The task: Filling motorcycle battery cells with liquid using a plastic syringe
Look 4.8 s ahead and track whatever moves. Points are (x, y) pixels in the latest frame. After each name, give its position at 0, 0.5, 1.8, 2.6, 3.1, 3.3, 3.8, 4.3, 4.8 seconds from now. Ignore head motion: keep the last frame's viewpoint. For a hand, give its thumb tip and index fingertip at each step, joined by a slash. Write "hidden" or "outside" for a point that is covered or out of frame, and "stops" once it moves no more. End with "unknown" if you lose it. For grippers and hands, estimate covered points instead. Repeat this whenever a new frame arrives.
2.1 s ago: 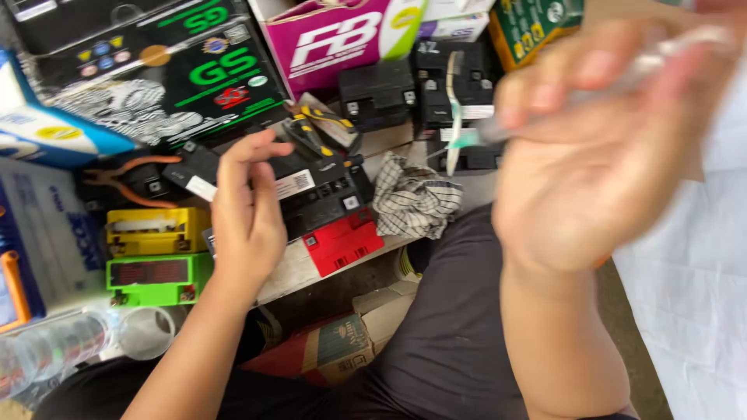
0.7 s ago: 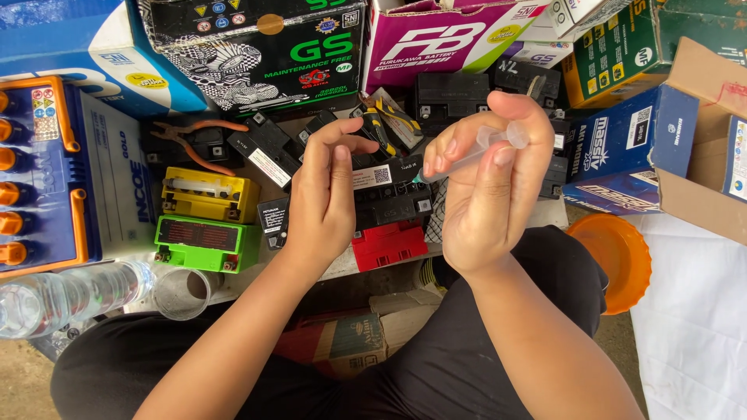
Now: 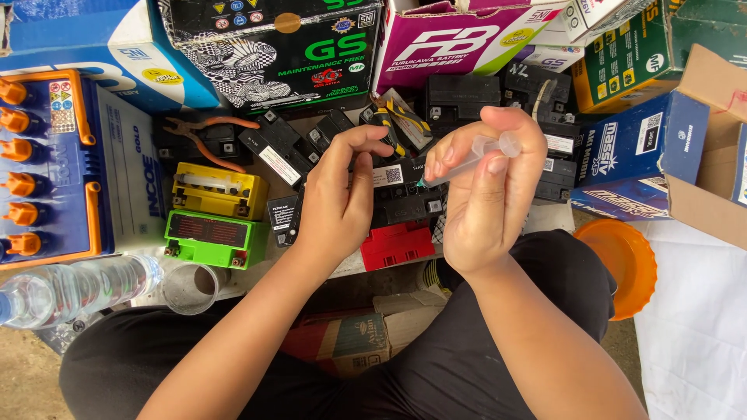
clear plastic syringe with needle: (467, 162) (465, 159) (433, 174) (428, 166) stops
left hand: (362, 165)/(379, 132) (364, 164)/(383, 134) (368, 152)/(388, 140) (388, 188)/(414, 169) (411, 196)/(420, 172) stops
right hand: (498, 157)/(491, 111) (495, 148)/(483, 106) (431, 182)/(426, 143) (434, 166)/(434, 142) (430, 168)/(433, 147) (427, 168)/(433, 148) (432, 164)/(436, 144) stops

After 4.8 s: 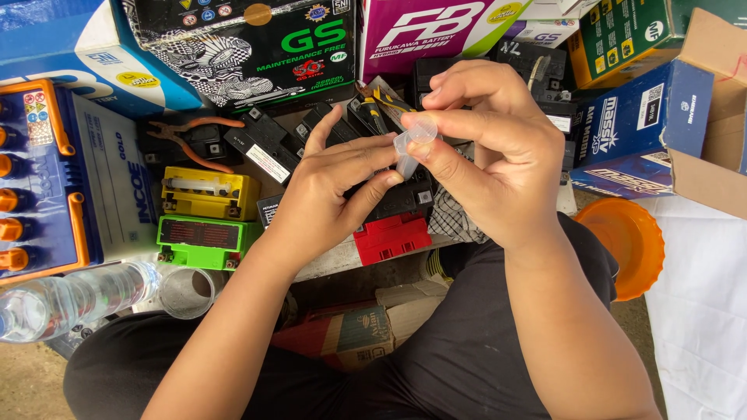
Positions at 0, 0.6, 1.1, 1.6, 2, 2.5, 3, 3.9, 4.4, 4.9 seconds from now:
clear plastic syringe with needle: (410, 148) (410, 147) (412, 145) (413, 143) (413, 141) (413, 141) (415, 140) (417, 134) stops
right hand: (409, 146)/(417, 126) (409, 143)/(416, 123) (410, 140)/(418, 118) (412, 135)/(422, 116) (414, 131)/(422, 109) (414, 130)/(420, 106) (416, 126)/(423, 99) (422, 113)/(427, 76) (424, 107)/(434, 65) (419, 101)/(425, 61)

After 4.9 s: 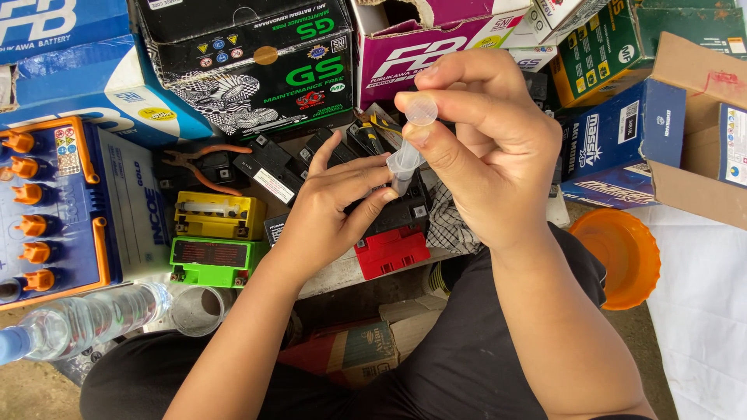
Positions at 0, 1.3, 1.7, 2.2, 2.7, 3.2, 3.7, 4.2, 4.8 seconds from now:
clear plastic syringe with needle: (407, 154) (406, 154) (406, 152) (411, 148) (539, 122) (342, 287) (213, 356) (234, 326) (231, 336)
left hand: (392, 199)/(397, 181) (390, 201)/(397, 182) (392, 201)/(396, 185) (391, 199)/(397, 179) (347, 197)/(344, 151) (350, 394)/(358, 384) (239, 329)/(276, 326) (221, 329)/(242, 309) (218, 327)/(245, 308)
right hand: (407, 130)/(410, 97) (397, 122)/(408, 82) (402, 118)/(413, 77) (418, 123)/(420, 59) (638, 108)/(572, 41) (492, 285)/(391, 327) (287, 331)/(230, 368) (222, 342)/(219, 309) (210, 391)/(211, 327)

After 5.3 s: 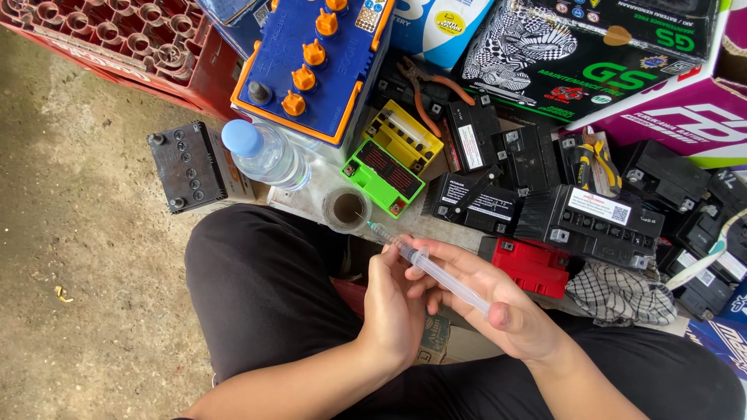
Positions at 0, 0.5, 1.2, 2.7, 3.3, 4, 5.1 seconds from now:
clear plastic syringe with needle: (426, 265) (425, 264) (423, 262) (427, 247) outside outside outside
left hand: (388, 248)/(417, 244) (390, 249)/(416, 247) (392, 250)/(417, 249) (420, 251)/(446, 248) (520, 341)/(525, 338) (559, 268)/(595, 172) (545, 265)/(576, 190)
right hand: (500, 310)/(415, 246) (492, 307)/(417, 247) (479, 300)/(419, 251) (450, 283)/(447, 240) outside outside outside

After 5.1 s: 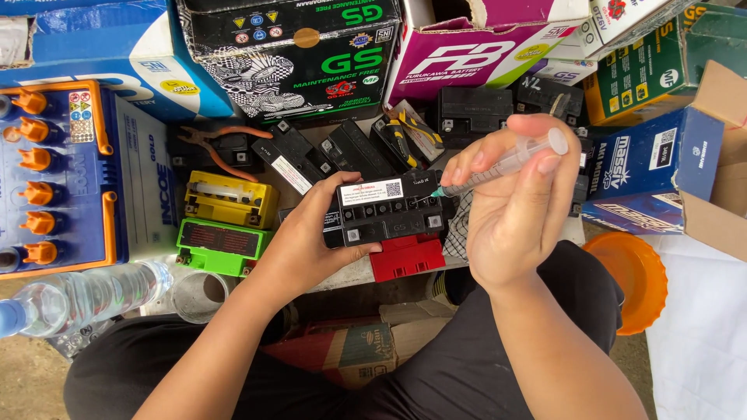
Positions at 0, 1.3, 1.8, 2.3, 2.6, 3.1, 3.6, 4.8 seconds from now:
clear plastic syringe with needle: (500, 168) (463, 184) (462, 190) (453, 203) (431, 212) (433, 206) (434, 220) (472, 202)
left hand: (370, 254)/(355, 177) (371, 253)/(355, 176) (372, 253)/(356, 175) (372, 252)/(356, 174) (372, 252)/(356, 173) (373, 252)/(356, 173) (364, 223)/(344, 178) (354, 212)/(347, 189)
right hand: (552, 158)/(519, 121) (491, 182)/(470, 148) (489, 190)/(469, 159) (463, 206)/(447, 178) (425, 213)/(407, 192) (430, 213)/(427, 177) (432, 231)/(434, 208) (498, 206)/(507, 188)

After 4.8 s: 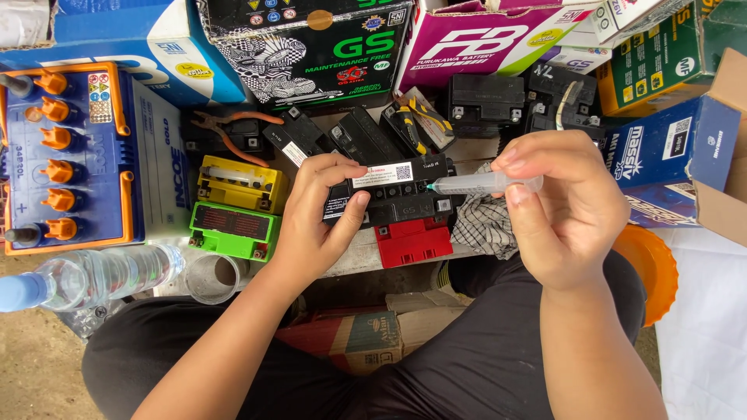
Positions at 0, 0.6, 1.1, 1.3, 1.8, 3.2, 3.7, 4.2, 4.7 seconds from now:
clear plastic syringe with needle: (484, 183) (492, 197) (519, 171) (524, 159) (517, 170) (496, 137) (496, 133) (483, 132) (482, 126)
left hand: (366, 196)/(359, 173) (366, 197)/(362, 172) (366, 195)/(362, 172) (365, 195)/(363, 171) (366, 196)/(362, 171) (366, 186)/(362, 160) (403, 173)/(420, 154) (387, 179)/(417, 157) (412, 161)/(435, 137)
right hand: (511, 188)/(520, 169) (517, 202)/(529, 193) (563, 165)/(595, 116) (576, 148)/(587, 105) (557, 167)/(570, 131) (537, 123)/(594, 49) (537, 120)/(598, 37) (517, 118)/(562, 37) (519, 103)/(556, 27)

